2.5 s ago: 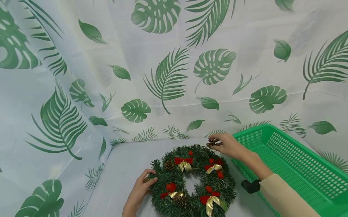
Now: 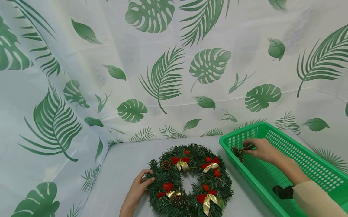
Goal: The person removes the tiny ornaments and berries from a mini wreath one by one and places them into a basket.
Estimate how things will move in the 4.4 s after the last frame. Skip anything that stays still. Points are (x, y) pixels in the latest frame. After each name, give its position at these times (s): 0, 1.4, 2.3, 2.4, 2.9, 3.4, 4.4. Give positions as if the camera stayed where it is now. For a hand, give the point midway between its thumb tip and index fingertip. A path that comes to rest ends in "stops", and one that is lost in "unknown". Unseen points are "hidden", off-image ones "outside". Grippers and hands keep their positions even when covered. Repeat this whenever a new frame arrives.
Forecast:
small brown pine cone: (246, 149) (244, 155) (245, 156) (245, 157) (246, 158) stops
right hand: (249, 149) (250, 156) (250, 156) (250, 156) (251, 155) (247, 153) (238, 154)

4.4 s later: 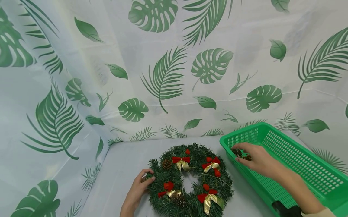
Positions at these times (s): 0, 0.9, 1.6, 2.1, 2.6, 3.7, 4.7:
small brown pine cone: (178, 200) (178, 200) (178, 200) (178, 200) (178, 200) (179, 202) (185, 198)
right hand: (239, 154) (225, 162) (213, 172) (200, 178) (189, 189) (181, 204) (187, 199)

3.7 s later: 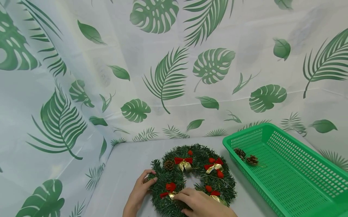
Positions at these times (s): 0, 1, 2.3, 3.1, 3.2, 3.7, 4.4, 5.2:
small brown pine cone: (181, 203) (187, 199) (214, 178) (230, 166) (232, 164) (243, 154) (248, 155) (249, 157)
right hand: (182, 205) (189, 200) (215, 179) (231, 166) (233, 164) (243, 155) (249, 155) (250, 160)

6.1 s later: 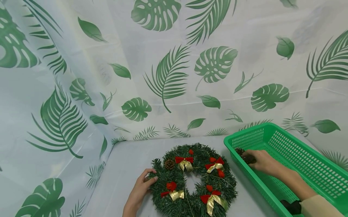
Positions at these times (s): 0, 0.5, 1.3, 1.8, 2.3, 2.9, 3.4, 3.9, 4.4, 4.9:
right hand: (251, 161) (252, 162) (253, 164) (251, 160) (244, 153) (235, 150) (225, 151) (213, 153) (201, 155) (190, 158)

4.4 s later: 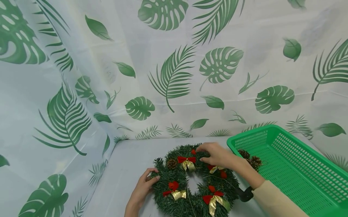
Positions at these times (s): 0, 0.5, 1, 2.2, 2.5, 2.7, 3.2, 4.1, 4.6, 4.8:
small brown pine cone: (172, 164) (172, 164) (172, 164) (172, 162) (173, 162) (173, 162) (178, 161) (192, 157) (201, 155) (206, 154)
right hand: (203, 156) (193, 158) (188, 161) (175, 164) (176, 165) (176, 165) (180, 164) (194, 159) (202, 157) (207, 156)

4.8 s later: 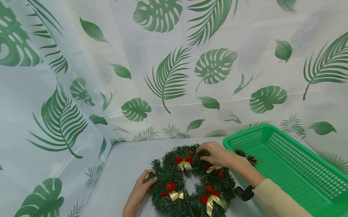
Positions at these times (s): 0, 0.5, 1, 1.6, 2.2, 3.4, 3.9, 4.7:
small brown pine cone: (203, 154) (212, 151) (221, 149) (232, 149) (242, 150) (243, 152) (244, 152) (251, 159)
right hand: (204, 156) (214, 153) (223, 151) (233, 150) (244, 149) (244, 154) (244, 153) (249, 150)

